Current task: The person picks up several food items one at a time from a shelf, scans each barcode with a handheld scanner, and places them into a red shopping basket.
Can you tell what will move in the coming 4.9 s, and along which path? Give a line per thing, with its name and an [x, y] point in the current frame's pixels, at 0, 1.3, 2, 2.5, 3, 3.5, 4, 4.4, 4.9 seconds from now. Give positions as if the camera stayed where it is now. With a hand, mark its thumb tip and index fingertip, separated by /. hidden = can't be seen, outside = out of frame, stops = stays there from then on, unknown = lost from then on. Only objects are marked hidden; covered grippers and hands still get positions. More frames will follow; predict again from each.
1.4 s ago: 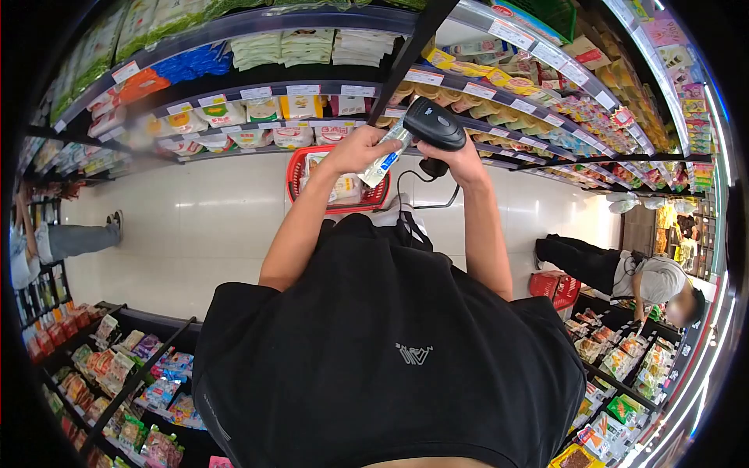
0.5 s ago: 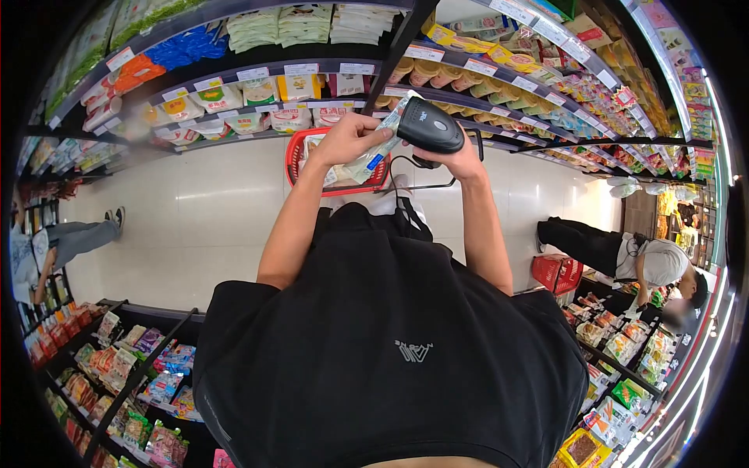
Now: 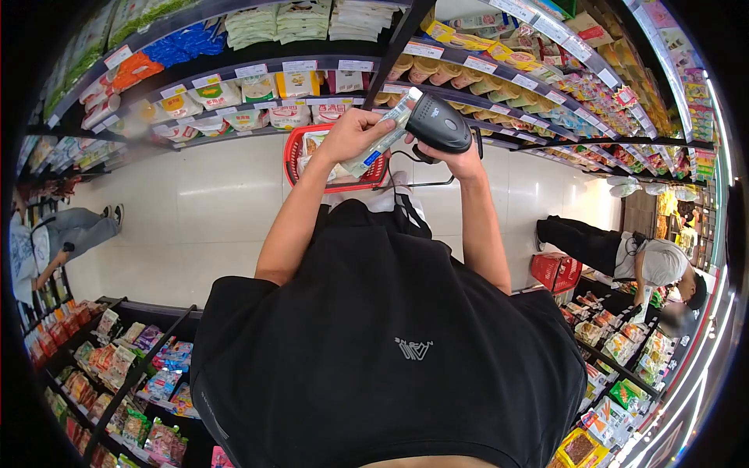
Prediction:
black handheld barcode scanner: [439, 124] [428, 129] [435, 123] [455, 113] [440, 114] [442, 120] [391, 148] [378, 154] [377, 153]
slim white snack packet with blue label: [383, 135] [366, 92] [371, 101] [386, 110] [385, 138] [379, 112] [373, 100] stops
left hand: [395, 124]/[395, 138] [371, 104]/[377, 97] [355, 90]/[378, 84] [327, 97]/[354, 103] [387, 132]/[377, 142] [375, 113]/[371, 122] [368, 108]/[364, 112] stops
right hand: [415, 150]/[417, 120] [408, 150]/[414, 136] [413, 136]/[416, 113] [435, 125]/[441, 111] [421, 130]/[426, 116] [425, 135]/[425, 124] [389, 172]/[393, 154] [380, 178]/[387, 160] [383, 174]/[384, 156]

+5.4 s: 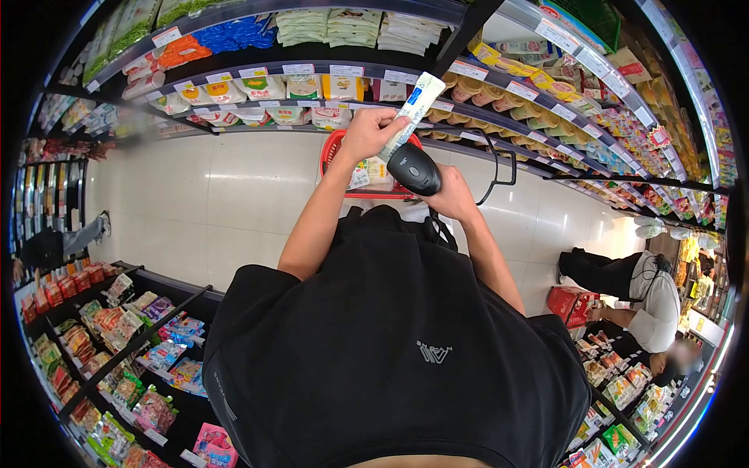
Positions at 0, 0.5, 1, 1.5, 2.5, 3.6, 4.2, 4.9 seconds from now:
black handheld barcode scanner: [413, 168] [413, 170] [414, 170] [464, 158] [449, 161] [512, 182] [527, 178] [531, 146]
slim white snack packet with blue label: [411, 115] [411, 116] [411, 117] [415, 171] hidden hidden hidden hidden
left hand: [408, 121]/[401, 128] [408, 123]/[402, 128] [408, 123]/[403, 128] [417, 169]/[411, 172] [375, 181]/[367, 170] [519, 76]/[531, 67] [524, 57]/[512, 44] [520, 106]/[515, 89]
right hand: [416, 190]/[420, 173] [413, 194]/[425, 179] [416, 194]/[426, 180] [450, 178]/[451, 158] [439, 170]/[449, 177] [503, 188]/[508, 190] [521, 186]/[525, 186] [524, 156]/[518, 145]

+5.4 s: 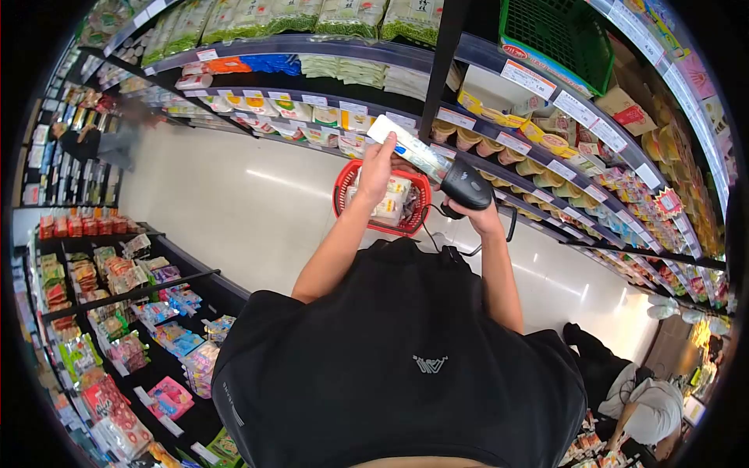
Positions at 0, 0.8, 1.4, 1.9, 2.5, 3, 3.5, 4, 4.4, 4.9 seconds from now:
black handheld barcode scanner: [466, 186] [395, 198] [410, 181] [395, 183] [401, 184] [427, 176] [408, 185] [407, 187] [365, 201] [362, 203]
slim white snack packet with blue label: [410, 149] [387, 154] [376, 185] [373, 186] [381, 187] [388, 182] [382, 191] [376, 165] [372, 155] [371, 155]
left hand: [392, 134]/[411, 142] [383, 165]/[389, 165] [379, 177]/[386, 176] [374, 177]/[370, 188] [381, 179]/[374, 194] [383, 189]/[379, 191] [376, 195]/[371, 196] [363, 177]/[360, 177] [358, 168]/[354, 170] [358, 169]/[354, 170]
right hand: [446, 206]/[450, 178] [382, 223]/[389, 203] [400, 186]/[396, 179] [383, 196]/[385, 189] [388, 197]/[388, 190] [409, 185]/[418, 178] [390, 200]/[397, 192] [386, 200]/[393, 189] [352, 217]/[365, 211] [351, 221]/[365, 212]

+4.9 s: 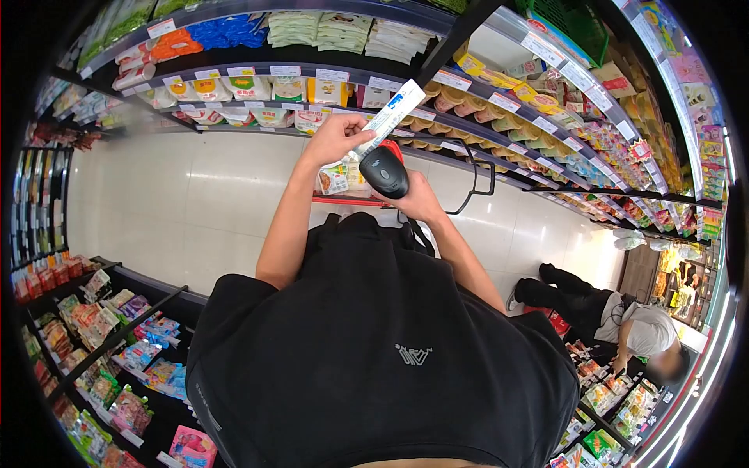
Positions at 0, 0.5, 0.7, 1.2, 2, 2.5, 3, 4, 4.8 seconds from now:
black handheld barcode scanner: [384, 172] [384, 175] [385, 175] [394, 171] [420, 170] [430, 162] [439, 178] [503, 196] [509, 183]
left hand: [374, 135]/[367, 137] [375, 139]/[367, 141] [376, 140]/[367, 142] [375, 146]/[368, 147] [366, 174]/[360, 164] [367, 184]/[361, 172] [377, 178]/[371, 174] [529, 85]/[524, 69] [538, 98]/[542, 78]
right hand: [376, 194]/[386, 182] [376, 196]/[387, 185] [377, 198]/[388, 188] [382, 194]/[391, 182] [409, 180]/[419, 176] [416, 169]/[425, 169] [427, 183]/[438, 184] [495, 197]/[498, 204] [502, 191]/[506, 190]

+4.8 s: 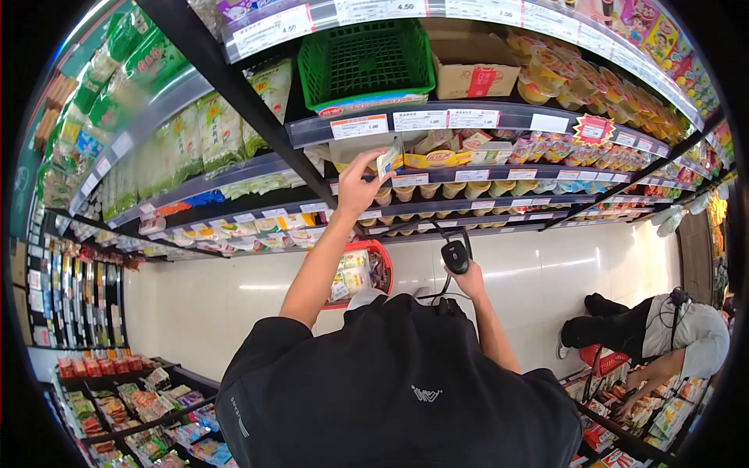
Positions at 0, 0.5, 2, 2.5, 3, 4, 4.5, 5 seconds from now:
black handheld barcode scanner: [455, 256] [418, 243] [319, 263] [300, 265] [304, 267] [297, 292] [291, 293] [295, 286]
slim white snack packet with blue label: [387, 161] [334, 233] [292, 268] [279, 271] [281, 271] [283, 258] stops
left hand: [395, 173]/[385, 151] [299, 219]/[329, 201] [284, 281]/[290, 286] [275, 284]/[279, 292] [275, 284]/[277, 291] [278, 270]/[285, 280] stops
right hand: [447, 268]/[456, 264] [416, 270]/[390, 245] [309, 278]/[310, 262] [294, 283]/[294, 271] [297, 291]/[297, 271] [291, 309]/[299, 296] [287, 311]/[296, 302] [286, 305]/[297, 292]

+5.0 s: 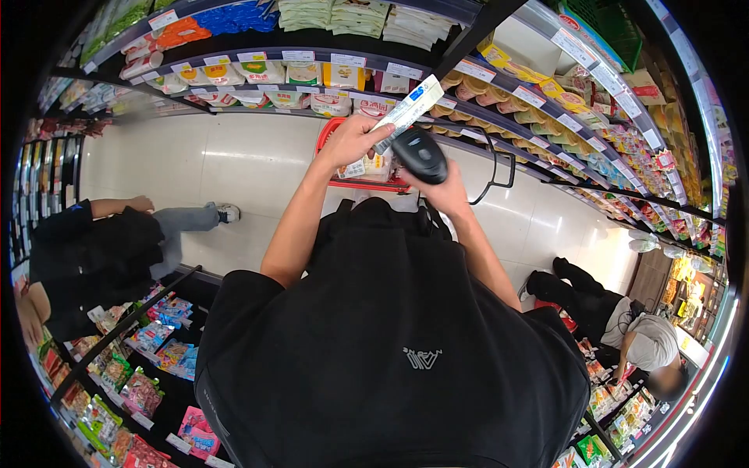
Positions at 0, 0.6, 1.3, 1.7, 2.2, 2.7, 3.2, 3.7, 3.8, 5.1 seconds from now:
black handheld barcode scanner: [419, 156] [449, 143] [457, 156] [503, 172] [501, 178] [501, 177] [503, 174] [556, 135] [533, 125] [473, 139]
slim white snack packet with blue label: [406, 112] [425, 146] hidden hidden hidden hidden hidden hidden hidden hidden
slim cream snack packet with red label: hidden hidden hidden hidden hidden hidden hidden [501, 103] [481, 102] [435, 132]
left hand: [394, 128]/[390, 140] [380, 146]/[363, 132] [400, 144]/[391, 131] [561, 108]/[558, 93] [585, 112]/[577, 72] [587, 97]/[585, 80] [590, 96]/[595, 94] [487, 71]/[495, 77] [473, 70]/[482, 74] [423, 138]/[414, 150]
right hand: [403, 177]/[412, 163] [435, 157]/[439, 149] [445, 162]/[451, 170] [492, 174]/[495, 182] [491, 182]/[494, 186] [491, 180]/[493, 185] [491, 178]/[492, 183] [539, 138]/[537, 124] [505, 136]/[515, 119] [454, 152]/[454, 137]

